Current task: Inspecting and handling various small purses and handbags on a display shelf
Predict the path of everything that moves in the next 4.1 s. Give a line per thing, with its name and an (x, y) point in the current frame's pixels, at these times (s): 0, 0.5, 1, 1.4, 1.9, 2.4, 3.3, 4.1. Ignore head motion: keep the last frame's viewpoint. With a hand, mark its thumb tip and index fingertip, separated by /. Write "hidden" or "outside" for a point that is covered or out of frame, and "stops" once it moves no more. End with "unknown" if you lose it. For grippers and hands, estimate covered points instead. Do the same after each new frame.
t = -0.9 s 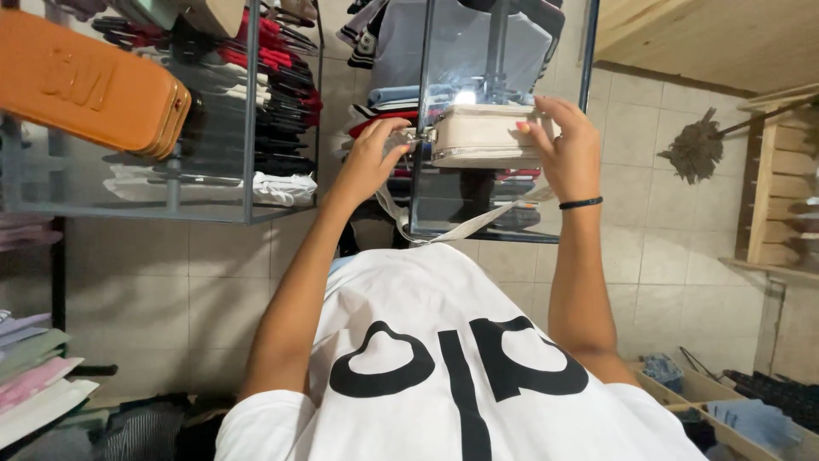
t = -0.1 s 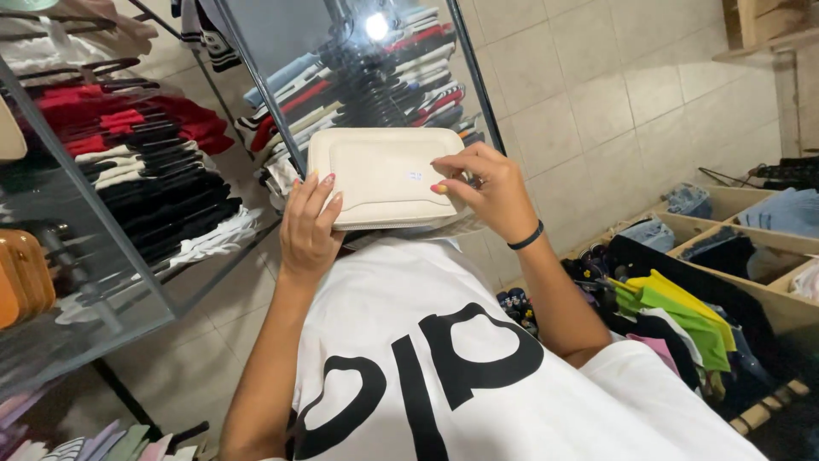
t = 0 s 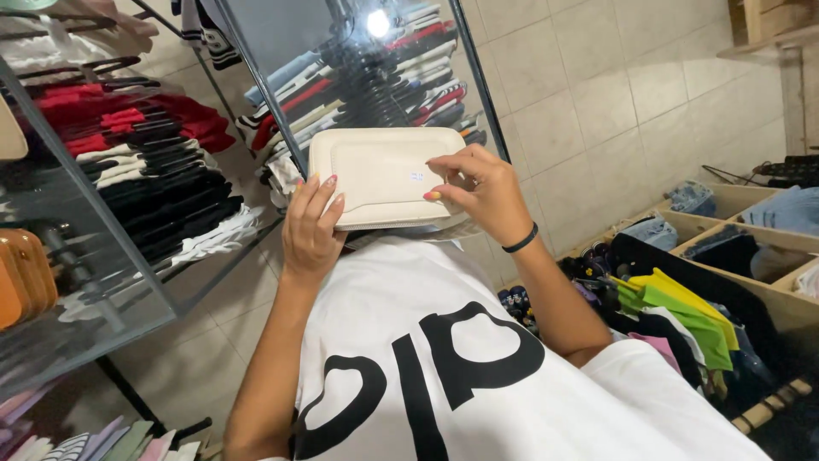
cream handbag with strap and tags: (388, 177) (386, 175) (386, 167) (386, 167) (385, 164) (385, 164) (386, 165) (393, 137)
small white price sticker: (417, 177) (419, 173) (414, 166) (412, 165) (413, 163) (412, 159) (413, 160) (446, 96)
left hand: (346, 203)/(342, 196) (346, 201)/(342, 192) (339, 191)/(338, 181) (338, 187)/(337, 181) (338, 189)/(336, 180) (337, 189)/(336, 178) (331, 185)/(334, 172) (355, 185)/(326, 123)
right hand: (428, 187)/(430, 162) (422, 165)/(415, 155) (443, 191)/(431, 182) (443, 187)/(426, 178) (442, 185)/(427, 175) (432, 174)/(415, 166) (456, 159)/(432, 170) (473, 130)/(455, 115)

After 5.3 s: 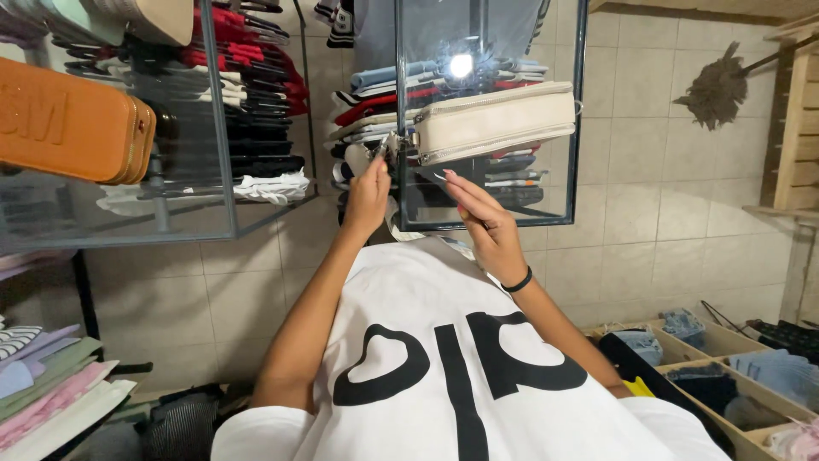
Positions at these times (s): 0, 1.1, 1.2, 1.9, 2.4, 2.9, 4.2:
left hand: (387, 170)/(388, 161) (404, 175)/(401, 170) (400, 172)/(402, 172) (421, 184)/(409, 176) (410, 189)/(400, 165) (400, 145)/(408, 130) (405, 168)/(405, 161)
right hand: (457, 210)/(444, 187) (436, 211)/(419, 200) (435, 214)/(424, 217) (482, 207)/(466, 222) (485, 199)/(478, 190) (471, 173)/(464, 140) (404, 205)/(406, 187)

